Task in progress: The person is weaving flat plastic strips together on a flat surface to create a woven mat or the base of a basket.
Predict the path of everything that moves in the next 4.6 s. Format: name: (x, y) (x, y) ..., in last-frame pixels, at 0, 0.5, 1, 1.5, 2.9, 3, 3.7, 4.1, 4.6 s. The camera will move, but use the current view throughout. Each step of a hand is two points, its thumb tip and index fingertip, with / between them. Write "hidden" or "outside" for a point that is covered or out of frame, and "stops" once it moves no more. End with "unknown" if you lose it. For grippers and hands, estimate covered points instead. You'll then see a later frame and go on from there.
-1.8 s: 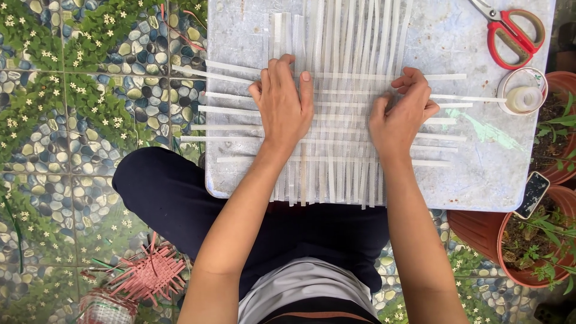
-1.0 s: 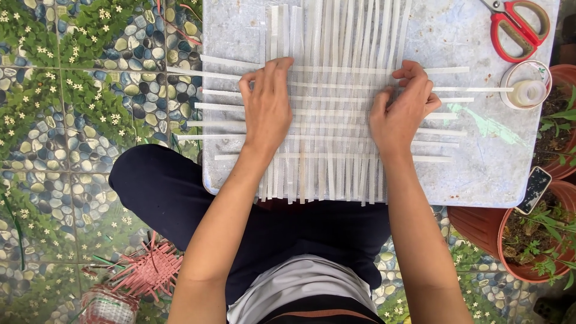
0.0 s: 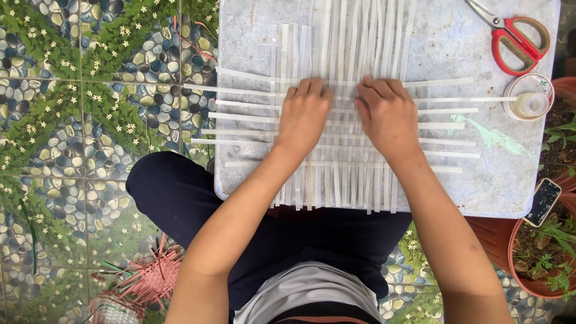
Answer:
left hand: (320, 97)/(326, 96) (324, 98)/(328, 96) (326, 98)/(326, 99) (325, 94)/(327, 93) (327, 92)/(331, 96) (327, 88)/(330, 98) (326, 84)/(330, 91) (324, 80)/(331, 92) (326, 86)/(331, 90)
right hand: (359, 101)/(360, 89) (364, 96)/(364, 93) (365, 95)/(362, 96) (369, 91)/(362, 94) stops

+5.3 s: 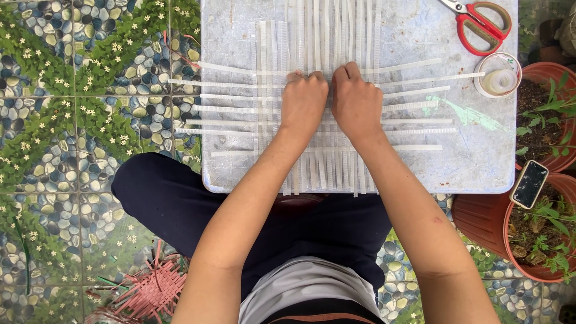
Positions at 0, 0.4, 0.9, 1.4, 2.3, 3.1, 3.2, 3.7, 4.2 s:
left hand: (305, 84)/(309, 85) (306, 91)/(310, 85) (302, 104)/(307, 89) (307, 111)/(310, 97) (308, 108)/(310, 91) (306, 109)/(309, 94) (297, 112)/(309, 95) (301, 119)/(305, 115) (300, 116)/(299, 116)
right hand: (343, 84)/(341, 84) (338, 105)/(336, 85) (351, 109)/(343, 93) (341, 112)/(340, 99) (338, 109)/(334, 96) (336, 109)/(332, 96) (347, 113)/(333, 97) (336, 121)/(334, 99) (335, 121)/(336, 102)

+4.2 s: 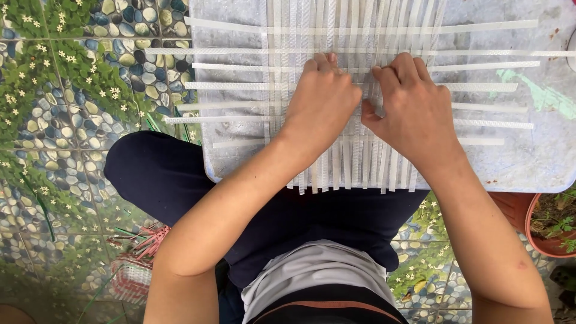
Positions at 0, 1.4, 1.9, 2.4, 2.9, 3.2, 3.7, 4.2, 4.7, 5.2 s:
woven translucent white plastic strips: (347, 79) (344, 79) (346, 77) (350, 70) (349, 70) (350, 69) (351, 65) stops
left hand: (325, 86)/(324, 85) (306, 98)/(332, 71) (310, 95)/(330, 69) (315, 98)/(333, 61) (315, 94)/(323, 73) (315, 93)/(323, 71) (319, 95)/(328, 59) (319, 85)/(334, 56) (318, 90)/(337, 56) (319, 91)/(337, 57)
right hand: (374, 98)/(380, 72) (383, 99)/(379, 81) (382, 98)/(379, 81) (375, 113)/(385, 77) (375, 111)/(384, 77) (377, 110)/(385, 78) (378, 103)/(387, 70) (401, 108)/(388, 70) (399, 112)/(391, 76) (398, 115)/(390, 78)

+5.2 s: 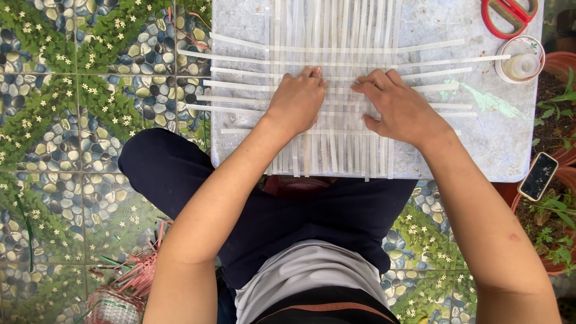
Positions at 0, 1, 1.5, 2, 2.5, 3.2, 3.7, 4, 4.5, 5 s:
left hand: (307, 107)/(321, 83) (308, 105)/(319, 77) (307, 103)/(316, 78) (314, 132)/(319, 78) (306, 138)/(320, 76) (306, 128)/(320, 77) (306, 124)/(320, 77) (307, 122)/(320, 78) (324, 143)/(321, 83) (306, 131)/(321, 82)
right hand: (368, 118)/(359, 91) (372, 111)/(358, 85) (371, 114)/(355, 85) (353, 137)/(358, 84) (354, 133)/(357, 83) (355, 133)/(357, 85) (357, 129)/(358, 85) (355, 128)/(357, 84) (380, 112)/(358, 90) (372, 130)/(356, 89)

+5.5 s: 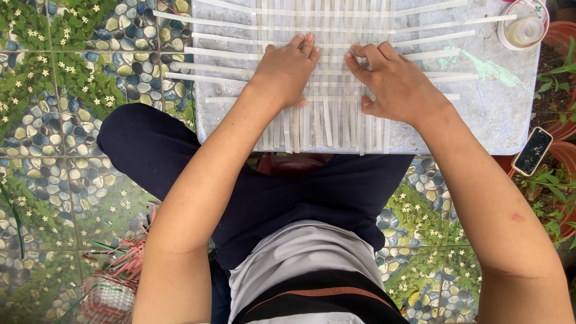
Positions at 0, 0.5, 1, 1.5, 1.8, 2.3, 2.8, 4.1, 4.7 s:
left hand: (298, 103)/(315, 48) (296, 109)/(312, 50) (294, 99)/(313, 52) (294, 93)/(311, 53) (302, 121)/(313, 54) (302, 116)/(315, 43) (299, 107)/(322, 33) (300, 114)/(317, 46) (281, 83)/(317, 47)
right hand: (368, 96)/(352, 58) (366, 97)/(350, 58) (365, 98)/(352, 59) (365, 99)/(350, 61) (368, 96)/(351, 59) (367, 95)/(350, 59) (366, 95)/(349, 59) (354, 101)/(350, 62) (358, 97)/(349, 63)

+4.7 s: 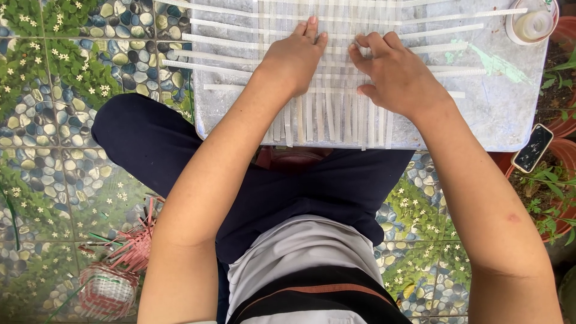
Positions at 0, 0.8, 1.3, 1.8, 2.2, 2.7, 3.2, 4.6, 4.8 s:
left hand: (284, 70)/(322, 32) (299, 64)/(321, 32) (298, 65)/(320, 34) (296, 65)/(320, 33) (298, 64)/(321, 33) (290, 70)/(319, 29) (308, 114)/(319, 32) (307, 110)/(320, 34) (307, 109)/(319, 35)

